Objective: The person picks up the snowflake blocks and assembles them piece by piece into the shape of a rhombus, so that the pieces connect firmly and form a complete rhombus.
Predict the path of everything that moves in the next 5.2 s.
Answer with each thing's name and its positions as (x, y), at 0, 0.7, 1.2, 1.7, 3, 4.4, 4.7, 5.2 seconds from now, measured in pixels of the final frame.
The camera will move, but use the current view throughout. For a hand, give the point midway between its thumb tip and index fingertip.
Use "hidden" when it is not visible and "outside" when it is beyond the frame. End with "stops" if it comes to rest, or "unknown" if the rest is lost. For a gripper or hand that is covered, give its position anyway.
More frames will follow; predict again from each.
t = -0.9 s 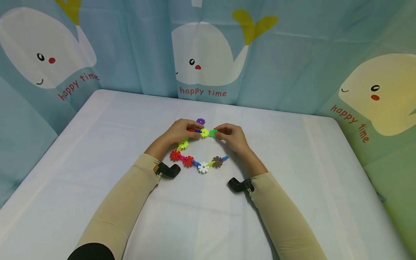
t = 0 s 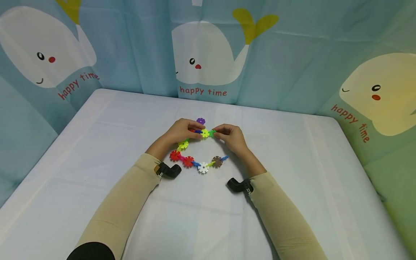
multicolored snowflake block assembly: (183, 145) (183, 146) (183, 145) (183, 145) (178, 147) (173, 146) stops
green snowflake block: (211, 133) (211, 134) (210, 133) (209, 133) (206, 135) (200, 132) stops
purple snowflake block: (201, 121) (201, 121) (201, 121) (201, 121) (201, 121) (203, 122) (204, 123) (208, 130)
left hand: (211, 133) (212, 131) (212, 131) (212, 132) (207, 133) (201, 131) unknown
right hand: (222, 132) (221, 133) (221, 133) (219, 133) (219, 122) (212, 121) (214, 122) (218, 127)

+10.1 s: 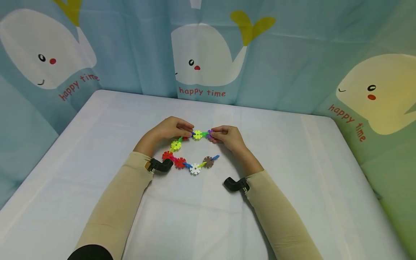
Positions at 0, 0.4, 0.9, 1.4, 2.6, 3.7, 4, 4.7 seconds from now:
multicolored snowflake block assembly: (176, 146) (177, 146) (178, 146) (182, 145) (186, 144) (193, 146) (199, 150) (197, 149)
green snowflake block: (205, 134) (205, 135) (205, 135) (208, 132) (210, 130) (214, 128) stops
purple snowflake block: (211, 135) (211, 135) (212, 134) (214, 132) (217, 130) (219, 127) stops
left hand: (201, 131) (185, 139) (184, 150) (188, 150) (194, 150) (202, 151) (207, 155) (209, 123)
right hand: (219, 132) (220, 132) (221, 131) (224, 130) (241, 144) stops

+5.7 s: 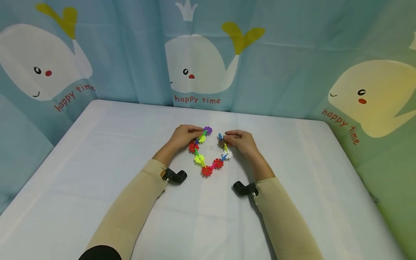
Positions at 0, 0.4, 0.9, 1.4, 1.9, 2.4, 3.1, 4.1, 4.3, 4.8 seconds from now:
purple snowflake block: (207, 131) (207, 130) (212, 131) (213, 132) stops
left hand: (211, 131) (210, 129) (216, 129) (219, 130) stops

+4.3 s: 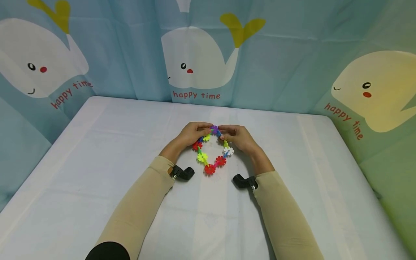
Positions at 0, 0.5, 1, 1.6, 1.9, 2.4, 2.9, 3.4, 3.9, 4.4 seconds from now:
green snowflake block: (211, 134) (210, 134) (210, 133) (210, 134) (210, 134) (210, 134) (210, 135) (210, 132) (209, 131) (207, 126)
left hand: (220, 128) (220, 127) (219, 127) (220, 128) (220, 129) (220, 128) (220, 129) (215, 131) (214, 134) (211, 129)

